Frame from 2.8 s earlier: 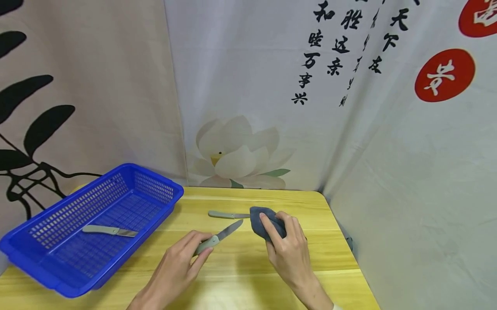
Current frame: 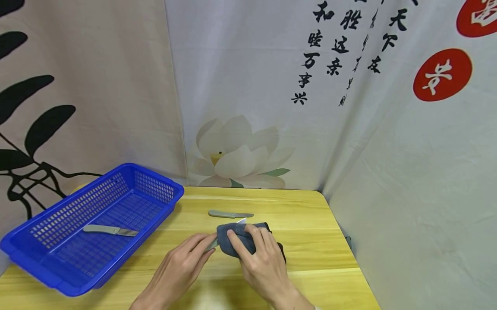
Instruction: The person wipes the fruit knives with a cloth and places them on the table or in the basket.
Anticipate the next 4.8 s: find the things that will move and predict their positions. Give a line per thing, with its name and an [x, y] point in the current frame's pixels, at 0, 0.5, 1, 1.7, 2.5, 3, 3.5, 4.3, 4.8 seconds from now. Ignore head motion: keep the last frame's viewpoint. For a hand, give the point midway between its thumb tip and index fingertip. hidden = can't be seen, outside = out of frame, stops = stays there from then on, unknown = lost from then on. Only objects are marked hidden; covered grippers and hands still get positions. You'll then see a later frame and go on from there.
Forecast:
fruit knife with pale green handle: [214, 244] [219, 239] [219, 238] [213, 243] [218, 238] [217, 238] [214, 242] [217, 238] [210, 234]
dark blue-grey cloth: [239, 239] [255, 226] [262, 225] [236, 241] [263, 223] [243, 238] [237, 240] [268, 221] [263, 226]
right hand: [230, 238] [247, 226] [255, 226] [226, 242] [255, 224] [234, 238] [228, 241] [259, 221] [255, 224]

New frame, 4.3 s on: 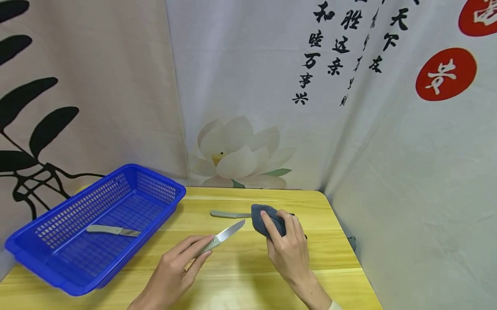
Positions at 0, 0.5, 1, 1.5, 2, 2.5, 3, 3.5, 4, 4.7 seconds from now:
fruit knife with pale green handle: [218, 239] [212, 235] [213, 245] [215, 247] [221, 243] [217, 241] [211, 247] [220, 243] [221, 246] [214, 248]
dark blue-grey cloth: [269, 221] [264, 226] [240, 240] [241, 239] [259, 223] [259, 224] [236, 239] [249, 230] [268, 218] [239, 242]
left hand: [208, 242] [204, 240] [211, 243] [217, 248] [215, 249] [213, 246] [215, 245] [216, 247] [216, 250] [217, 245]
right hand: [261, 221] [256, 225] [230, 241] [233, 239] [251, 223] [252, 226] [227, 241] [237, 230] [259, 218] [232, 242]

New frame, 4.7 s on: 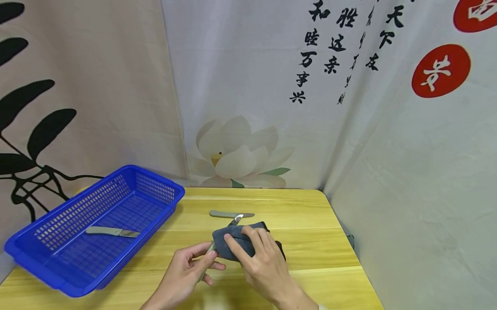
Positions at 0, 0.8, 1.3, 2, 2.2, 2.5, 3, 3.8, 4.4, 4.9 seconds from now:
fruit knife with pale green handle: [213, 248] [218, 245] [216, 245] [210, 255] [212, 253] [218, 250] [217, 249] [137, 197] [134, 194] [143, 204]
dark blue-grey cloth: [237, 241] [248, 230] [266, 218] [234, 245] [238, 242] [248, 234] [263, 221] [277, 228] [282, 231] [282, 233]
left hand: [215, 245] [214, 248] [213, 247] [215, 247] [215, 248] [215, 250] [209, 250] [130, 200] [122, 192] [144, 187]
right hand: [230, 242] [238, 230] [258, 219] [226, 245] [230, 242] [237, 234] [255, 222] [269, 229] [274, 233] [275, 234]

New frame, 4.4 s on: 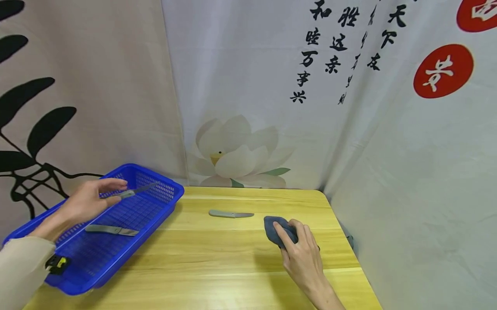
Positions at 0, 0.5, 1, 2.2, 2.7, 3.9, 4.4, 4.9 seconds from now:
fruit knife with pale green handle: [132, 193] [139, 202] stops
fruit knife with pale green handle: [231, 214] [231, 214] [231, 214] [235, 216] [228, 223] [212, 247] [218, 245] [219, 247]
dark blue-grey cloth: [281, 232] [281, 233] [288, 236] [295, 243] [292, 243] [235, 245] [242, 238] [259, 223]
left hand: [121, 191] [143, 186] [195, 195] [227, 217] [220, 223] [215, 246] [216, 247] [216, 250]
right hand: [273, 233] [274, 235] [281, 238] [288, 246] [285, 246] [229, 247] [232, 237] [252, 223]

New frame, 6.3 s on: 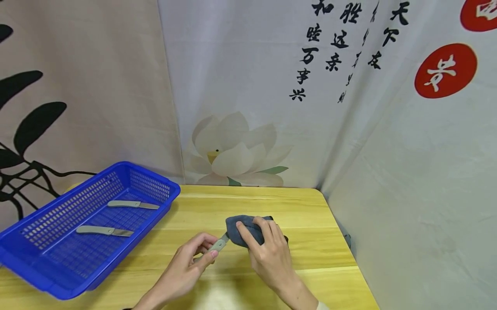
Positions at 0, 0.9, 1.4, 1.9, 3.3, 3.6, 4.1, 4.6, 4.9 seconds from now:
fruit knife with pale green handle: [220, 245] [217, 243] [210, 246] [218, 243] [212, 247] [217, 246] [218, 248] [216, 244] [210, 249]
dark blue-grey cloth: [248, 231] [243, 236] [233, 243] [247, 229] [234, 242] [243, 234] [258, 220] [241, 237] [231, 246]
right hand: [239, 229] [236, 237] [225, 242] [239, 229] [227, 240] [234, 233] [251, 221] [235, 237] [225, 248]

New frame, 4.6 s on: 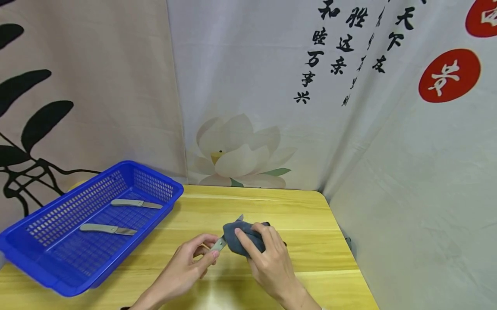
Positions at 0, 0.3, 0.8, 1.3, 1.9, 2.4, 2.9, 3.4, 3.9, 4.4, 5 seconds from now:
fruit knife with pale green handle: [219, 245] [213, 249] [219, 248] [217, 250] [208, 232] [211, 235] stops
dark blue-grey cloth: [245, 238] [234, 246] [245, 236] [264, 223] [263, 225] [237, 237] [243, 234] [264, 226] [240, 233] [240, 236] [261, 226]
left hand: [217, 246] [217, 248] [216, 251] [214, 252] [199, 233] stops
right hand: [238, 238] [228, 249] [236, 236] [256, 223] [256, 227] [229, 237] [233, 235] [256, 227] [232, 234] [229, 237] [252, 227]

